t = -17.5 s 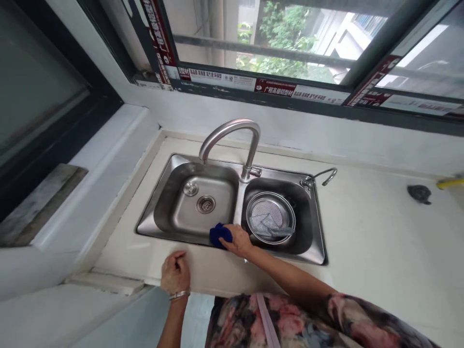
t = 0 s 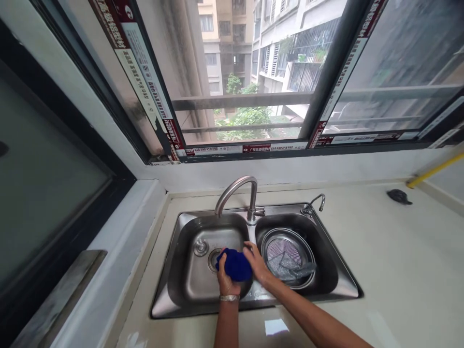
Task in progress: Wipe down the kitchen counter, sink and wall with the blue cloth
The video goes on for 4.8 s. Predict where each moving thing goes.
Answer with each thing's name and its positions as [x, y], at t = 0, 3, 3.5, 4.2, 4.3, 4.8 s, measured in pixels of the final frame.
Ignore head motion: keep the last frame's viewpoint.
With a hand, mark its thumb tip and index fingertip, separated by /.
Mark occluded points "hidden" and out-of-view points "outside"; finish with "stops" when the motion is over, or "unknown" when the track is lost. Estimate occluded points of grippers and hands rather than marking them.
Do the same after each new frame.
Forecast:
blue cloth: [236, 265] [429, 314] outside outside outside [450, 299]
left hand: [226, 252]/[226, 248] [412, 297]/[390, 297] outside/[462, 281] outside outside/[462, 186] [376, 299]/[406, 303]
right hand: [244, 248]/[242, 247] outside/[452, 335] outside unknown

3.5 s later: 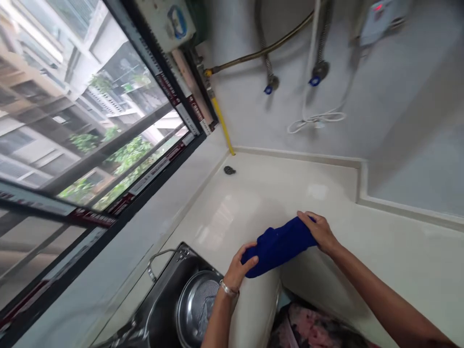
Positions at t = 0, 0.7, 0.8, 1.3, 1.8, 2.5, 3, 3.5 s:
blue cloth: [280, 246] [261, 176] [260, 175] [265, 254] [264, 250] [264, 232] [332, 211] [259, 176]
left hand: [258, 256]/[255, 243] [208, 188]/[203, 179] [210, 195]/[208, 187] [249, 301]/[264, 273] [250, 302]/[257, 290] [227, 248]/[222, 238] [209, 244]/[199, 248] [210, 247]/[201, 247]
right hand: [297, 211]/[302, 222] [345, 109]/[323, 128] [324, 148]/[305, 155] [277, 313]/[274, 312] [273, 309]/[259, 300] [254, 245]/[251, 230] [321, 210]/[329, 200] [250, 180]/[254, 170]

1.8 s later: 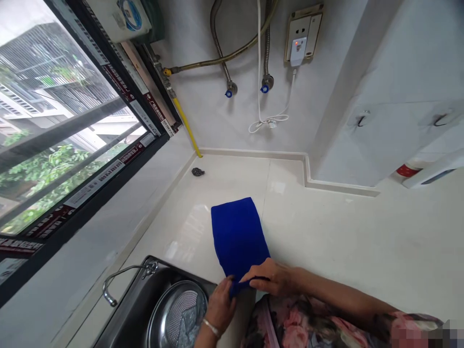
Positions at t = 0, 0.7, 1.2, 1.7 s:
blue cloth: [240, 241] [239, 227] [291, 198] [229, 176]
left hand: [232, 298]/[237, 284] [203, 251]/[197, 243] [183, 253]/[171, 261] [184, 256]/[173, 260]
right hand: [254, 285]/[241, 284] [230, 242]/[226, 228] [283, 199]/[287, 189] [221, 181]/[224, 172]

